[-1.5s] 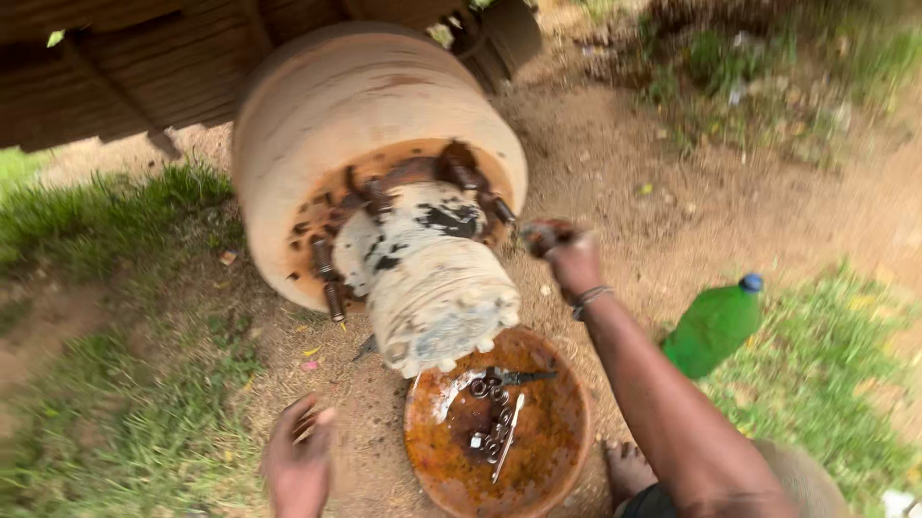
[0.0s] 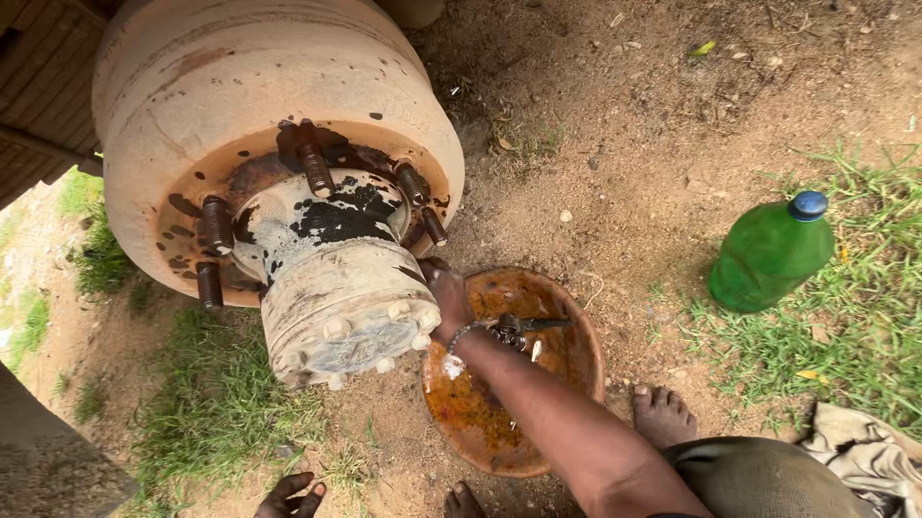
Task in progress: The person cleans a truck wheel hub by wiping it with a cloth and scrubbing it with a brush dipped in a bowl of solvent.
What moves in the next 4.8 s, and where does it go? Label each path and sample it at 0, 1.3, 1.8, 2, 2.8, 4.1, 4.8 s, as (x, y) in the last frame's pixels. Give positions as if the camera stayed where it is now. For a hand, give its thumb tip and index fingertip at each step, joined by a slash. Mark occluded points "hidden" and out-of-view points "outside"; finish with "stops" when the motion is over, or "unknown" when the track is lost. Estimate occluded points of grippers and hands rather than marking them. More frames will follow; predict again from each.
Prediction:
grey cloth rag: hidden hidden (536, 379) (482, 339) (408, 272) (385, 261) (385, 263)
left hand: (323, 480)/(308, 471) (357, 345)/(359, 332) (373, 312)/(376, 308) (386, 312)/(389, 303) (348, 306)/(357, 300) (355, 321)/(364, 316) (256, 436)/(261, 416)
right hand: (439, 281)/(434, 283) (489, 367)/(484, 361) (529, 374)/(531, 373) (487, 345)/(488, 326) (392, 266)/(389, 253) (385, 266)/(381, 255) (387, 284)/(388, 260)

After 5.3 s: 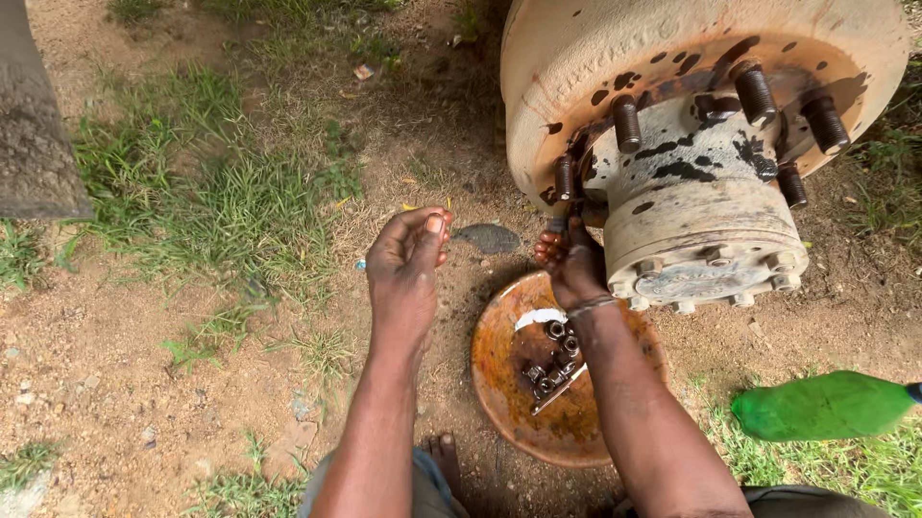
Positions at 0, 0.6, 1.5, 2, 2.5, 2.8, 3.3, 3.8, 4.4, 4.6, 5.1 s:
grey cloth rag: (563, 220) (579, 233) (588, 219) (558, 220) (586, 236) (580, 215) (546, 267) (558, 233) (569, 243) (563, 247) (572, 325)
left hand: (439, 226)/(444, 220) (449, 224)/(452, 216) (457, 228)/(461, 218) (462, 227)/(465, 219) (465, 229)/(468, 220) (481, 235)/(480, 226) (517, 278)/(523, 272) (526, 235)/(530, 225) (540, 260)/(543, 259) (538, 271)/(544, 268) (546, 319)/(551, 310)
right hand: (571, 223)/(551, 232) (569, 248)/(573, 224) (569, 249)/(575, 226) (553, 244)/(559, 248) (579, 255)/(586, 248) (564, 258)/(572, 252) (545, 288)/(551, 273) (598, 264)/(587, 261) (558, 267)/(548, 264) (556, 284)/(546, 281) (557, 368)/(558, 369)

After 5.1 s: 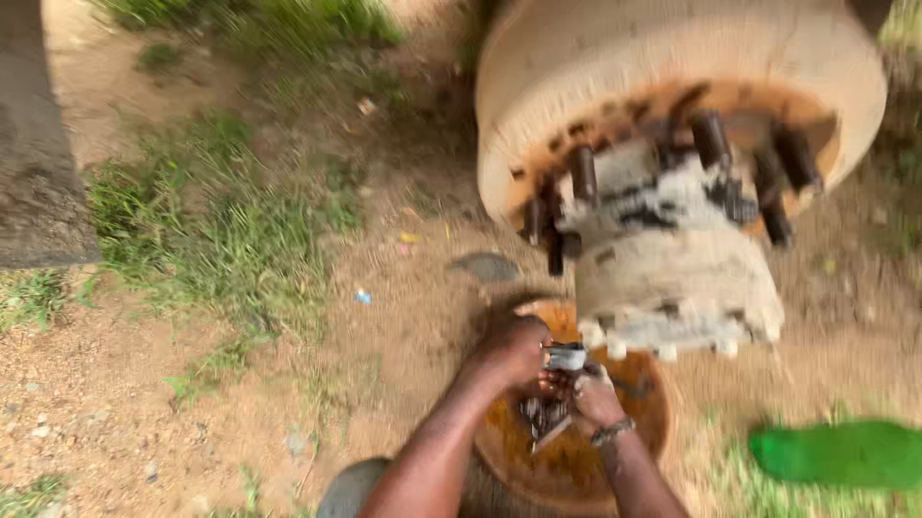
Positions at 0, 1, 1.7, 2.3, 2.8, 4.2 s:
grey cloth rag: (565, 357) (516, 447) (556, 464) stops
white toothbrush: (552, 432) (552, 432) (573, 398) (779, 344) (844, 208) (807, 193)
left hand: (539, 349)/(545, 339) (519, 344)/(516, 320) (524, 334)/(522, 305) (568, 337)/(543, 275) (560, 350)/(538, 285) (564, 351)/(538, 286)
right hand: (564, 394)/(566, 395) (539, 440)/(555, 448) (575, 419)/(573, 415) (774, 328)/(739, 333) (821, 215)/(812, 220) (806, 209)/(791, 213)

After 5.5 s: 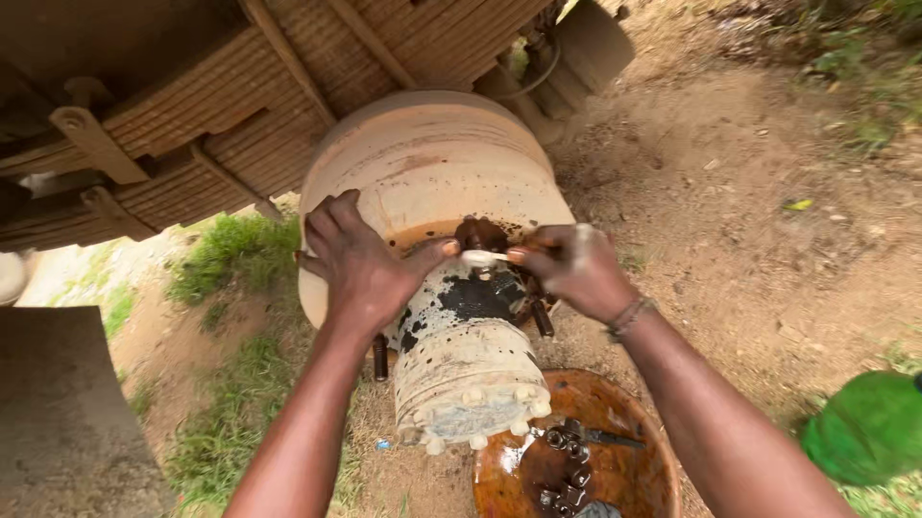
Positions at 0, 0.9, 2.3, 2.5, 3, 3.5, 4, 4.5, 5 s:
white toothbrush: (516, 258) (530, 249) (499, 268) (580, 261) (511, 247) (538, 265) (499, 255) (509, 248) (512, 252)
left hand: (450, 254)/(348, 198) (456, 256)/(357, 189) (458, 265)/(357, 183) (457, 264)/(352, 183) (457, 258)/(354, 181) (449, 254)/(354, 191) (408, 234)/(350, 199) stops
right hand: (538, 254)/(536, 259) (531, 244)/(530, 252) (529, 267)/(532, 268) (554, 255)/(549, 259) (528, 253)/(533, 260) (523, 247)/(534, 260) (496, 256)/(559, 252) (503, 241)/(550, 250) (506, 256)/(532, 254)

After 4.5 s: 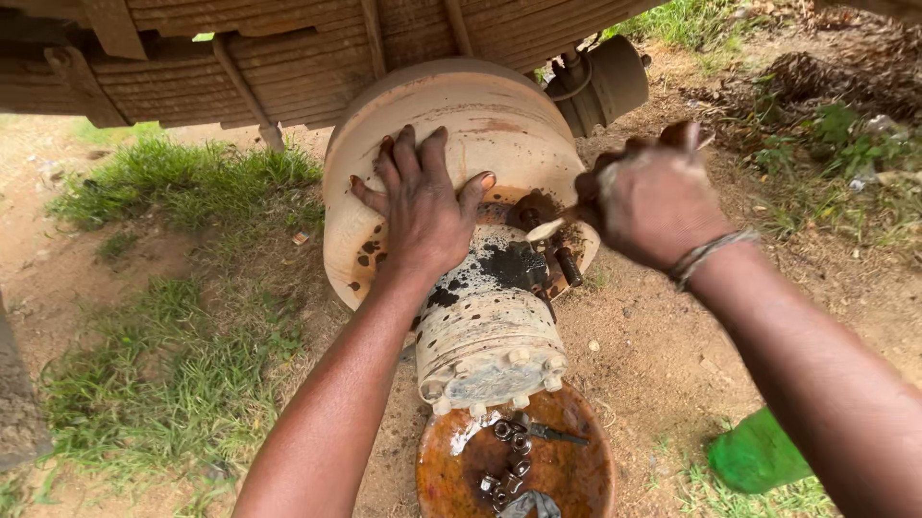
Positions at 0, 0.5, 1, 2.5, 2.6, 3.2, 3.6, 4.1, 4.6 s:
white toothbrush: (579, 213) (572, 220) (601, 257) (559, 282) (570, 272) (565, 262) (555, 279) (599, 225) (582, 228)
left hand: (481, 186)/(435, 138) (484, 186)/(436, 139) (478, 183)/(430, 138) (481, 182)/(438, 134) (482, 181)/(438, 134) (482, 182)/(440, 129) (482, 175)/(437, 128) (483, 174)/(437, 123) (396, 395)/(363, 367)
right hand: (579, 204)/(615, 221) (570, 221)/(585, 227) (600, 241)/(602, 258) (563, 284)/(557, 274) (576, 280)/(568, 275) (577, 269)/(560, 258) (570, 281)/(552, 258) (614, 229)/(575, 219) (583, 229)/(593, 243)

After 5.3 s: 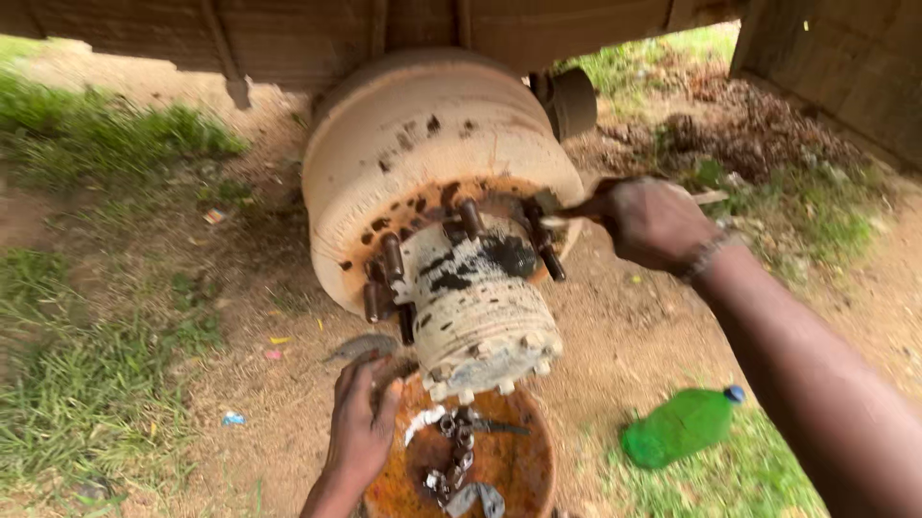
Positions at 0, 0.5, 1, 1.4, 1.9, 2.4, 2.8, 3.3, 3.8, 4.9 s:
white toothbrush: (605, 213) (598, 224) (573, 236) (549, 228) (578, 226) (566, 218) (568, 238) (543, 272) (588, 220) (573, 313)
left hand: (396, 384)/(383, 362) (426, 384)/(417, 352) (549, 227)/(549, 193) (546, 212)/(542, 189) (538, 232)/(515, 177) (538, 231)/(517, 171) (545, 229)/(519, 170) (541, 228)/(516, 169) (538, 232)/(513, 173) (537, 224)/(511, 170)
right hand: (588, 209)/(561, 213) (601, 227)/(549, 219) (585, 251)/(571, 227) (578, 240)/(556, 225) (587, 227)/(563, 210) (580, 231)/(562, 237) (577, 248)/(561, 238) (548, 273)/(536, 248) (587, 218)/(572, 219) (572, 312)/(555, 307)

